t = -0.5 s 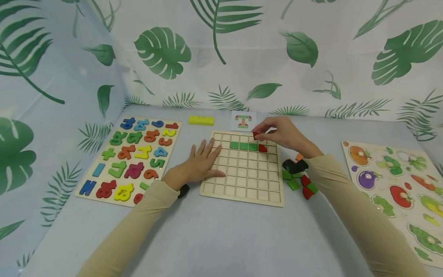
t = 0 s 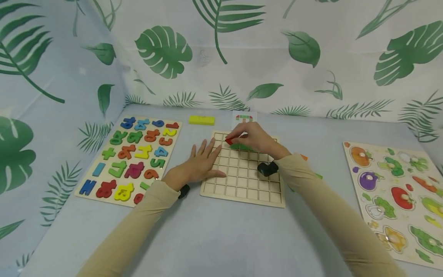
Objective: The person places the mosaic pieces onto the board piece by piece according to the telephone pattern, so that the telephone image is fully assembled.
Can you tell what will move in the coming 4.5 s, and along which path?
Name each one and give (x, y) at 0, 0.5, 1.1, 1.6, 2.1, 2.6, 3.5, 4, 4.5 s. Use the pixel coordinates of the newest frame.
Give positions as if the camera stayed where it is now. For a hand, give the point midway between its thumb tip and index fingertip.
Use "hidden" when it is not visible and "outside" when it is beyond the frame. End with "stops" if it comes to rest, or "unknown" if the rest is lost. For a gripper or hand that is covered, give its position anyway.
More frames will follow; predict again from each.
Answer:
right hand: (237, 140) (234, 143) (232, 143) (233, 144) (233, 146) (250, 143) (308, 159) stops

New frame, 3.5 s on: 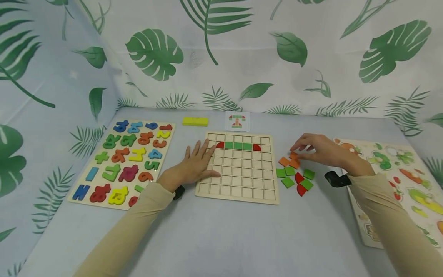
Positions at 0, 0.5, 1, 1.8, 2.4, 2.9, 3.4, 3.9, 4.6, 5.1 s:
green square tile: (309, 175) (309, 175) (309, 175) (308, 174) (309, 174) (307, 168) (287, 154) (265, 147) (258, 155) (258, 155)
right hand: (300, 156) (298, 156) (301, 157) (313, 175) (314, 175) (313, 169) (294, 155) (272, 146) (264, 152) (264, 153)

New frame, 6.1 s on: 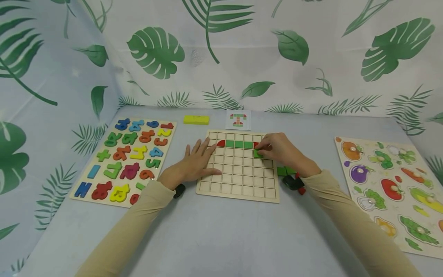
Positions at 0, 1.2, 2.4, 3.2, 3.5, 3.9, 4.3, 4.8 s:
green square tile: (290, 171) (290, 171) (290, 169) (291, 169) (291, 169) (282, 160) (259, 148) (228, 148)
right hand: (264, 152) (300, 162) (295, 172) (295, 170) (297, 169) (288, 160) (265, 150) (235, 147)

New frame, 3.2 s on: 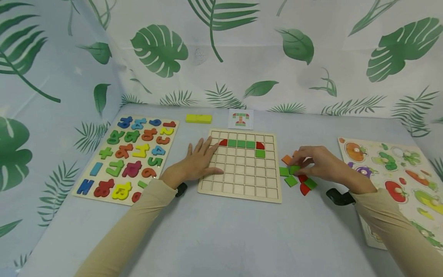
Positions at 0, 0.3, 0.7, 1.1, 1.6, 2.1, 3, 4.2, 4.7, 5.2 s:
green square tile: (293, 169) (294, 169) (285, 160) (262, 148) (231, 148) (224, 150) stops
right hand: (298, 171) (300, 170) (291, 160) (268, 150) (238, 146) (231, 148) (229, 148) (229, 148) (234, 150) (278, 149)

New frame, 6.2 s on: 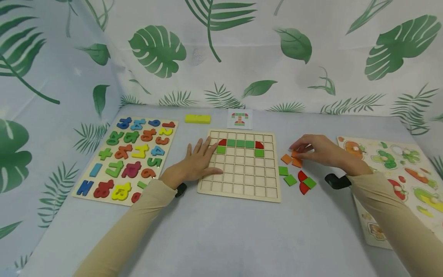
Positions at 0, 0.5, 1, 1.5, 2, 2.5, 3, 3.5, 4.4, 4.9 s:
orange square tile: (296, 155) (296, 154) (297, 153) (293, 149) (267, 144) (243, 148) (241, 151) stops
right hand: (301, 153) (302, 153) (302, 154) (299, 149) (272, 143) (251, 147) (248, 149) (247, 151) stops

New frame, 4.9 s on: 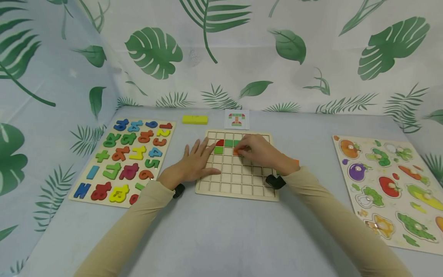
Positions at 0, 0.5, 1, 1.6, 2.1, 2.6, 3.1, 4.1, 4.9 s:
orange square tile: (296, 162) (296, 162) (296, 162) (294, 162) (295, 162) (295, 161) (277, 147) (237, 159) (236, 160)
right hand: (244, 152) (275, 149) (300, 162) (300, 162) (299, 164) (300, 162) (281, 149) (244, 157) (243, 159)

